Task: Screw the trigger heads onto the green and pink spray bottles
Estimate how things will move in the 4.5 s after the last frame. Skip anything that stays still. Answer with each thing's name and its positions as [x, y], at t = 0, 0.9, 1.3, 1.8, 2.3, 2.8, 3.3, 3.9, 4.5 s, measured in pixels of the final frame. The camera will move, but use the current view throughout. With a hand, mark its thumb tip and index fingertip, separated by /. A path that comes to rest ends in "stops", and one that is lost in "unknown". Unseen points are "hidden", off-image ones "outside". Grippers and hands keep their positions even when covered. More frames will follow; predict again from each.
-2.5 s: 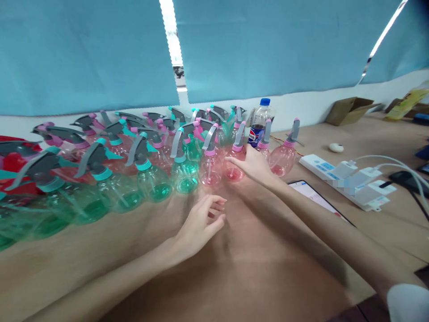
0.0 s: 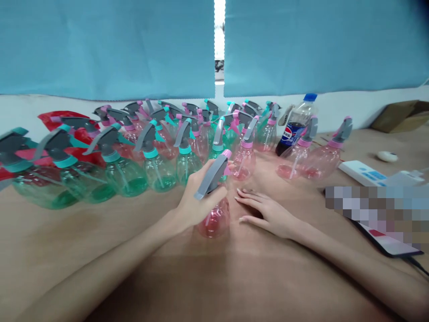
right hand: [242, 221]/[235, 198] [246, 217]/[238, 197] [248, 214]/[240, 197] stops

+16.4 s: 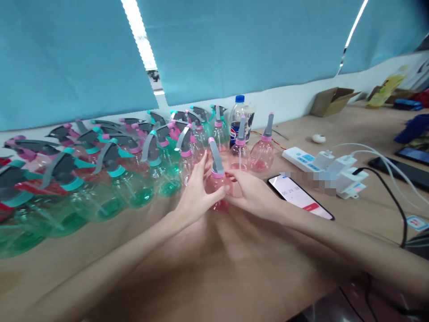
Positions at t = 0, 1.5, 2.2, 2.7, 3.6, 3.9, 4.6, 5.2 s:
pink spray bottle with grey trigger head: [219, 185] [215, 161] stops
pink spray bottle with grey trigger head: [240, 154] [240, 154] [239, 155] [242, 185] [162, 229] [163, 227] [160, 226] [165, 225]
left hand: [228, 186]/[210, 151] [206, 210]/[209, 200] [227, 209]/[230, 202] [226, 195]/[220, 180] [165, 207]/[169, 192] [166, 207]/[172, 194] [163, 207]/[157, 208] [166, 203]/[163, 203]
right hand: [221, 193]/[218, 176] [222, 163]/[230, 147] [231, 149]/[241, 145] [232, 185]/[244, 173] [188, 223]/[188, 203] [198, 230]/[195, 205] [200, 227]/[194, 206] [199, 224]/[195, 205]

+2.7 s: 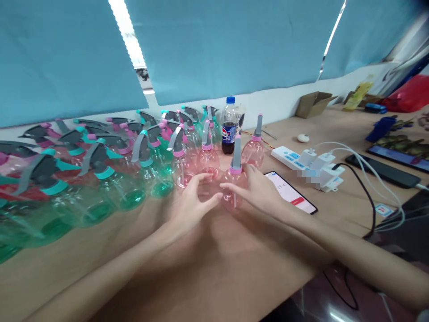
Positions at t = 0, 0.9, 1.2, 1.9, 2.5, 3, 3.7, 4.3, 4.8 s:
pink spray bottle with grey trigger head: [235, 183] [154, 231] [155, 229] stops
left hand: [220, 194]/[213, 179] [159, 207]/[163, 192] [159, 208]/[166, 194] [157, 207]/[151, 208] [159, 203]/[156, 203] [161, 204]/[155, 202] [161, 204]/[153, 203] [160, 204]/[153, 204] [158, 206]/[149, 207]
right hand: [225, 183]/[236, 172] [182, 223]/[182, 203] [192, 230]/[189, 205] [194, 226]/[187, 206] stops

